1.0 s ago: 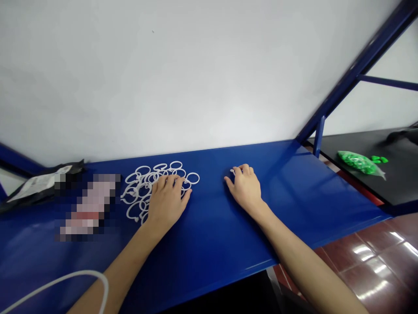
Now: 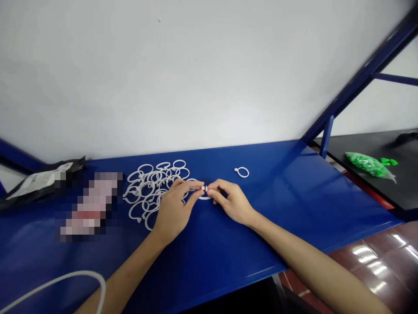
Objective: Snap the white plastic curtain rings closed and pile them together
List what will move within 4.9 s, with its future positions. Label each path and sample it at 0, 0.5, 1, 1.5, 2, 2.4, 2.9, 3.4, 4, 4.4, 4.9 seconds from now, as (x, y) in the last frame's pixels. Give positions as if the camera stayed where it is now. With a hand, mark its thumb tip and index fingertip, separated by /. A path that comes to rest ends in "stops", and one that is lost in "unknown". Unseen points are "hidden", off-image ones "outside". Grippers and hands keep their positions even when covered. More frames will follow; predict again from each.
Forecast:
white plastic curtain ring: (205, 193) (207, 202) (236, 167) stops
white plastic curtain ring: (192, 183) (192, 183) (193, 185) (208, 194) (211, 190) (206, 195) (208, 204) (236, 170) (236, 174) stops
left hand: (201, 189)/(203, 186) (202, 195)/(206, 200) (193, 191)/(194, 189) (202, 196)/(209, 200) (198, 190)/(202, 181) (202, 189)/(203, 189) (202, 195)/(205, 200) (176, 187)/(178, 187) (203, 195)/(208, 197) (202, 194)/(206, 196) (202, 200)/(207, 206)
right hand: (208, 190)/(206, 193) (209, 200)/(206, 205) (232, 172)/(232, 172) (211, 194)/(207, 189) (213, 184)/(217, 184) (209, 192)/(208, 193) (209, 200)/(208, 204) (235, 172)/(235, 171) (210, 196)/(204, 194) (209, 196)/(209, 198) (210, 203)/(211, 208)

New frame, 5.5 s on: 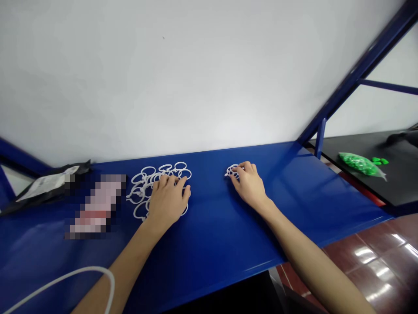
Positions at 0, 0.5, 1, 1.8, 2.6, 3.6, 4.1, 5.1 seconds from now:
white plastic curtain ring: (185, 174) (203, 187) (207, 192) (209, 196) (209, 200) (229, 170) (229, 170) hidden
white plastic curtain ring: hidden hidden hidden hidden (182, 192) (213, 197) (209, 193) (225, 176)
left hand: (188, 186)/(187, 179) (198, 190)/(201, 190) (203, 192)/(205, 186) (203, 195)/(209, 195) (206, 199)/(213, 197) (205, 200)/(210, 203) (203, 193)/(202, 192) (199, 188)/(198, 182)
right hand: (231, 174)/(232, 173) (210, 197)/(206, 187) (209, 195)/(206, 195) (211, 197)/(211, 204) (211, 201)/(212, 207) (214, 188)/(210, 184) (212, 189)/(209, 188) (220, 182)/(216, 180)

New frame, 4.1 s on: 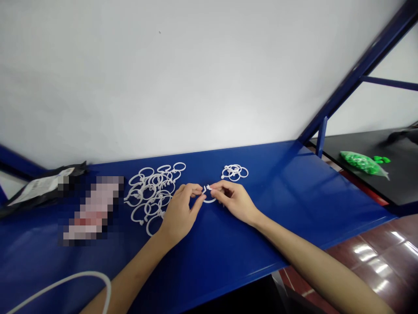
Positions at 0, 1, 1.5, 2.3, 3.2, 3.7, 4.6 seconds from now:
white plastic curtain ring: (209, 194) (225, 177) (232, 171) hidden hidden hidden hidden
left hand: (203, 195)/(202, 193) (198, 189)/(197, 184) (183, 186)/(186, 182) (204, 196)/(204, 185) (201, 199)/(205, 200) (188, 195)/(203, 190) (202, 194)/(207, 190)
right hand: (212, 191)/(209, 189) (220, 183)/(216, 182) (230, 173)/(230, 167) (208, 194)/(205, 194) (211, 189)/(207, 188) (212, 189)/(207, 189) (211, 195)/(210, 200)

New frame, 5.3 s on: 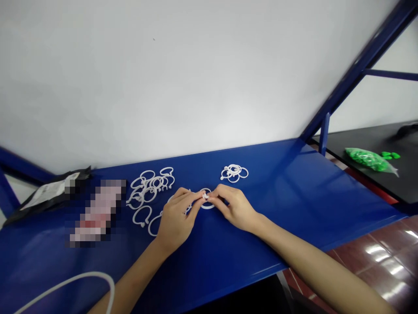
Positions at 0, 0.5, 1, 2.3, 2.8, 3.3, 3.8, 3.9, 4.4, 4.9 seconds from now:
white plastic curtain ring: (206, 201) (208, 201) (209, 205) (232, 171) (232, 171) hidden hidden hidden hidden hidden
white plastic curtain ring: (205, 194) (205, 194) (205, 194) (204, 194) (207, 205) (228, 171) stops
white plastic curtain ring: hidden hidden hidden hidden (192, 197) (194, 199) (203, 189) (203, 192) (206, 196) (206, 200)
left hand: (203, 198)/(208, 194) (202, 197)/(205, 192) (204, 200)/(209, 193) (201, 195)/(203, 192) (200, 202)/(205, 204) (198, 202)/(195, 200) (201, 198)/(204, 199) (205, 202)/(207, 203) (200, 195)/(203, 192) (200, 199)/(205, 201)
right hand: (210, 199)/(209, 203) (211, 197)/(207, 200) (210, 202)/(207, 203) (211, 194)/(206, 190) (210, 203)/(208, 205) (228, 177)/(227, 176) (214, 188)/(213, 187) (209, 193)/(209, 196) (209, 200)/(207, 197) (210, 201)/(207, 202)

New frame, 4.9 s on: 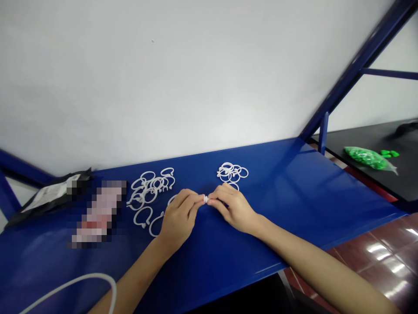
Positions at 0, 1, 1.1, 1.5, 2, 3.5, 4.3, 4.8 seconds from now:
white plastic curtain ring: (206, 200) (237, 172) (235, 172) hidden hidden hidden hidden hidden
white plastic curtain ring: hidden hidden hidden (195, 200) (197, 200) (208, 204) (230, 172) hidden
left hand: (201, 199)/(205, 201) (191, 201)/(193, 197) (192, 202)/(196, 196) (196, 204)/(200, 195) (186, 195)/(191, 187) (203, 202)/(208, 206) (190, 195)/(188, 192) (197, 193)/(201, 195)
right hand: (210, 201)/(207, 202) (235, 172)/(235, 171) (229, 176)/(228, 173) (207, 209)/(198, 197) (204, 210)/(201, 205) (211, 203)/(211, 208) (229, 173)/(228, 172) (212, 195)/(205, 187)

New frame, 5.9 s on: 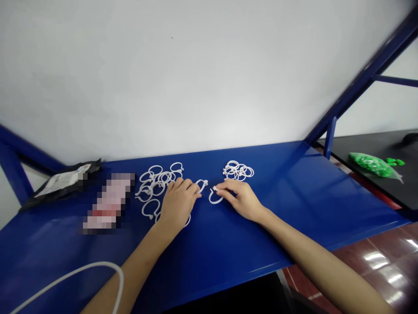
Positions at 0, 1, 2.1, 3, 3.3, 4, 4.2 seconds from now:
white plastic curtain ring: (216, 195) (214, 198) (236, 173) hidden hidden hidden hidden
white plastic curtain ring: (200, 187) (198, 186) (200, 186) (214, 195) (214, 197) (215, 201) (215, 202)
left hand: (199, 193)/(198, 193) (210, 193)/(212, 194) (200, 192)/(200, 194) (209, 193)/(211, 195) (211, 195)/(214, 196) (207, 200)/(214, 204) (207, 201)/(214, 207)
right hand: (218, 191)/(215, 191) (216, 196)/(212, 196) (237, 173)/(235, 168) (217, 193)/(216, 196) (217, 195)/(215, 198) (219, 202)/(215, 205) (217, 203)/(216, 207)

